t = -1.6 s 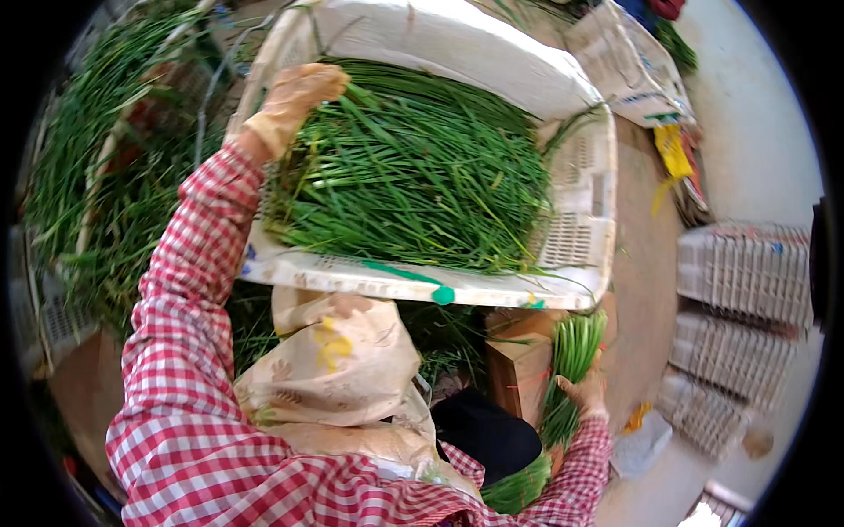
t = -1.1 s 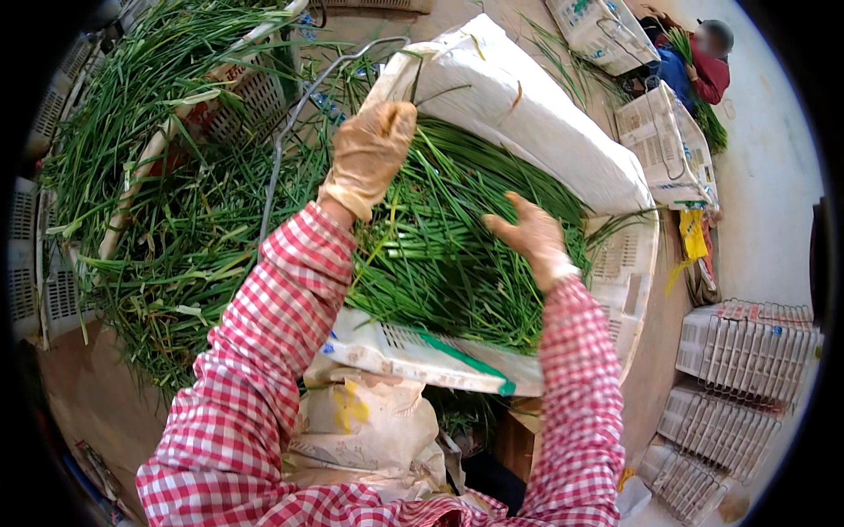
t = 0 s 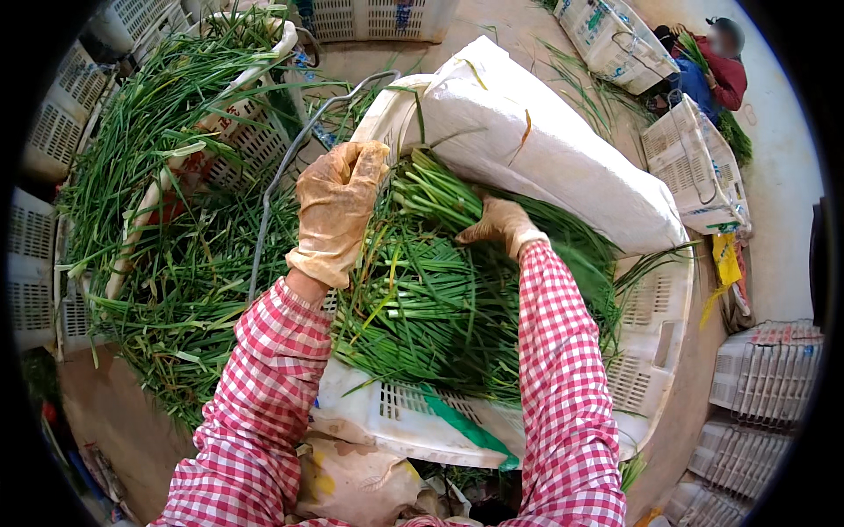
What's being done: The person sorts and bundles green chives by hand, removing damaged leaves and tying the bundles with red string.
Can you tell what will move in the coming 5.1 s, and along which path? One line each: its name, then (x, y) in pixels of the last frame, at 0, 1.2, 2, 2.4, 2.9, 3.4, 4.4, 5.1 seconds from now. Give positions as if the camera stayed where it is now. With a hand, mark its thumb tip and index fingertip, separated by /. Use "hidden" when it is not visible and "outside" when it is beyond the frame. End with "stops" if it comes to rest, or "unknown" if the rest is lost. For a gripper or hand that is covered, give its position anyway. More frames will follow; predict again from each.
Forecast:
large bunch of loose chives: (508, 227) (552, 286) (682, 476) (493, 523) (455, 526) (337, 497) (341, 513) outside
left hand: (379, 150)/(383, 153) (480, 211)/(491, 219) unknown
right hand: (464, 241)/(485, 197) (534, 300)/(543, 275) (695, 480)/(725, 444) (484, 503)/(563, 477) outside outside outside outside

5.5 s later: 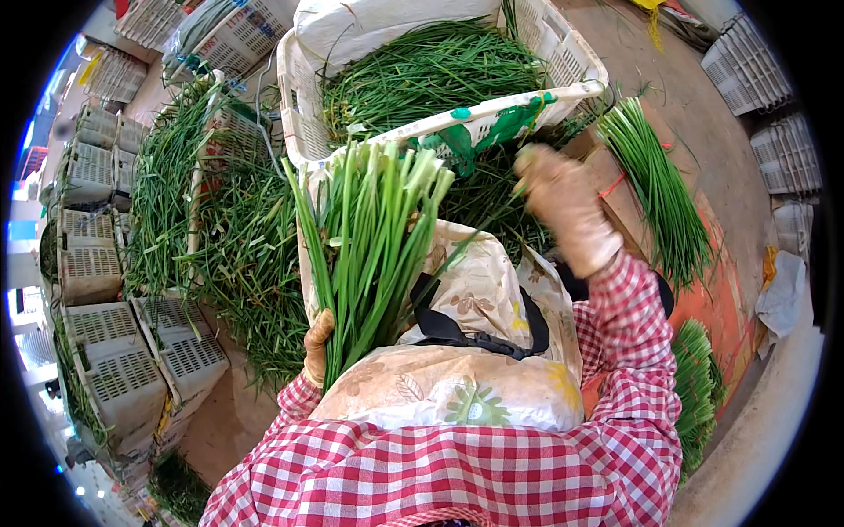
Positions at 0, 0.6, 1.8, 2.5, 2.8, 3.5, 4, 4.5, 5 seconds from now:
large bunch of loose chives: (369, 250) (376, 247) (378, 256) (379, 256) (388, 250) (385, 256) (390, 257) (399, 265) (401, 272)
left hand: (325, 312)/(360, 290) (311, 322)/(335, 298) (291, 306)/(348, 270) (299, 321)/(356, 293) (358, 332)/(357, 286) (335, 311)/(359, 289) (314, 307)/(351, 294) (339, 308)/(353, 294) (380, 269)/(362, 227)
right hand: (522, 163)/(521, 165) (425, 242)/(413, 198) (463, 245)/(467, 146) (541, 123)/(537, 123) (523, 122)/(520, 107) (475, 148)/(496, 93) (461, 183)/(457, 178) (540, 169)/(563, 151) (412, 256)/(417, 231)

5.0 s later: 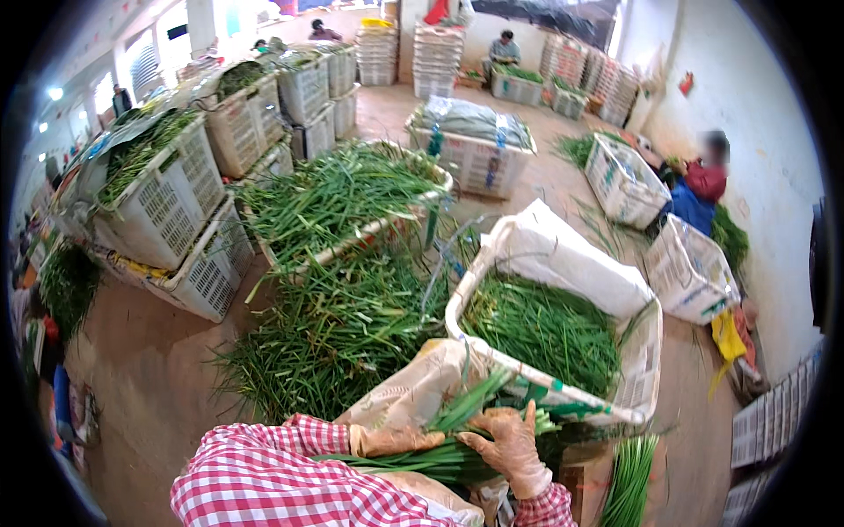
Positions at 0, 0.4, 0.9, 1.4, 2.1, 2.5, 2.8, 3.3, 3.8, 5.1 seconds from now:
large bunch of loose chives: (448, 441) (457, 447) (447, 432) (508, 449) (473, 452) (458, 420) (448, 424) (437, 427) (431, 418) (428, 406)
left hand: (449, 432)/(453, 398) (430, 465)/(456, 449) (354, 441)/(387, 426) (441, 487)/(484, 447) (398, 405)/(432, 427) (378, 401)/(413, 420) (365, 401)/(402, 417) (370, 405)/(407, 419) (373, 398)/(414, 403) (362, 390)/(422, 405)
right hand: (461, 438)/(474, 427) (505, 409)/(512, 417) (544, 474)/(546, 466) (534, 420)/(511, 391) (617, 405)/(615, 410) (504, 438)/(525, 422) (508, 447)/(518, 430) (612, 434)/(618, 427) (508, 471)/(503, 470) (638, 453)/(629, 442)

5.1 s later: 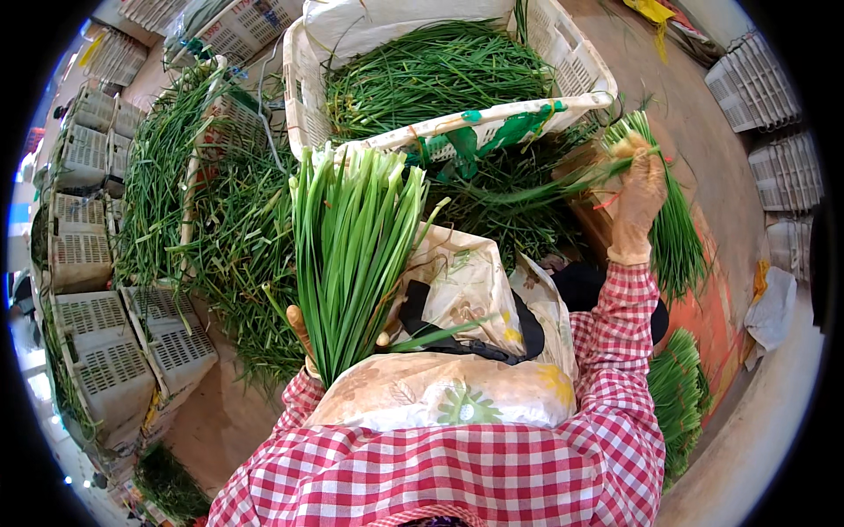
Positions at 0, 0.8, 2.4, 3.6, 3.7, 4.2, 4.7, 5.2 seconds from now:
large bunch of loose chives: (352, 257) (358, 256) (360, 258) (371, 260) (371, 259) (382, 266) (386, 263) (371, 265)
left hand: (280, 309)/(345, 261) (289, 307)/(330, 262) (276, 306)/(326, 266) (284, 329)/(346, 294) (283, 329)/(347, 295) (291, 320)/(350, 289) (293, 323)/(350, 294) (281, 310)/(340, 274)
right hand: (644, 145)/(621, 134) (558, 141)/(575, 132) (571, 107)/(587, 103) (530, 129)/(527, 138) (529, 128)/(529, 130) (485, 178)/(475, 165) (471, 170)/(445, 152) (539, 111)/(556, 106)

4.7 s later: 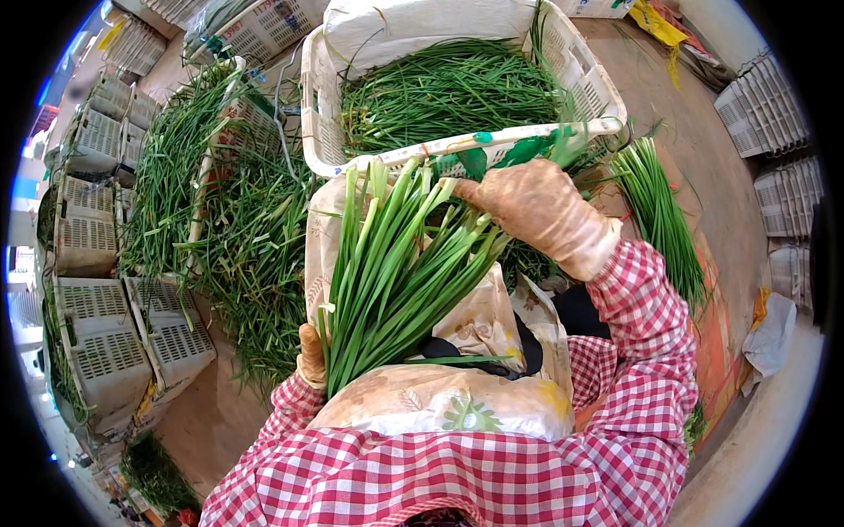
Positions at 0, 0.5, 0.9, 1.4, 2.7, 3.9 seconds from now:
large bunch of loose chives: (394, 277) (379, 277) (376, 281) (382, 279) (419, 272) (378, 271)
left hand: (299, 328)/(356, 303) (288, 314)/(348, 284) (288, 310)/(346, 277) (296, 322)/(356, 285) (372, 354)/(385, 302) (329, 306)/(357, 293)
right hand: (484, 193)/(461, 174) (553, 138)/(570, 134) (460, 209)/(462, 211) (489, 192)/(496, 173) (580, 139)/(582, 144) (407, 244)/(414, 219)

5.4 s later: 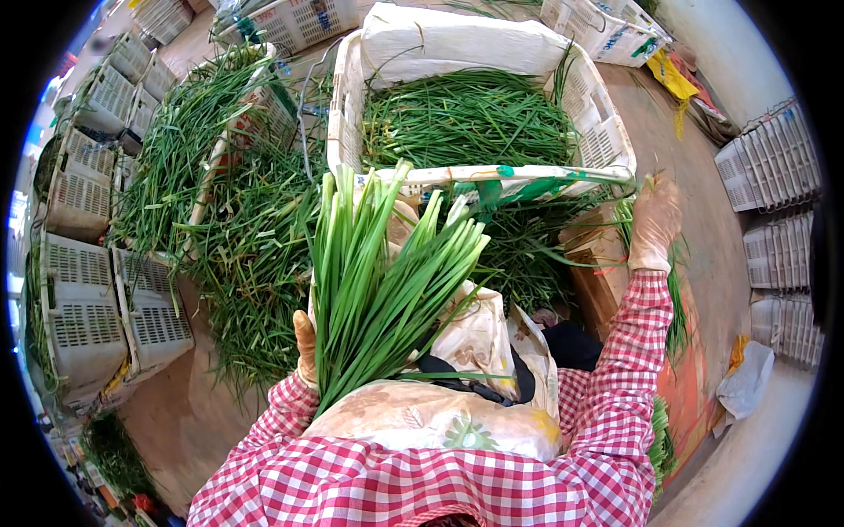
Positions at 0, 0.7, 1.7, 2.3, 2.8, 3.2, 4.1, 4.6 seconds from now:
large bunch of loose chives: (378, 283) (394, 287) (374, 288) (369, 277) (353, 251) (382, 252) (427, 260) (403, 264)
left hand: (293, 313)/(349, 284) (315, 342)/(345, 299) (292, 323)/(344, 283) (283, 302)/(349, 266) (285, 270)/(367, 239) (337, 307)/(380, 243) (377, 301)/(413, 286) (363, 311)/(414, 313)
right hand: (632, 174)/(643, 174) (680, 160)/(677, 156) (612, 159)/(598, 161) (483, 266)/(483, 226) (487, 316)/(480, 303) (528, 221)/(498, 205) (504, 200)/(464, 180) (614, 164)/(590, 150)

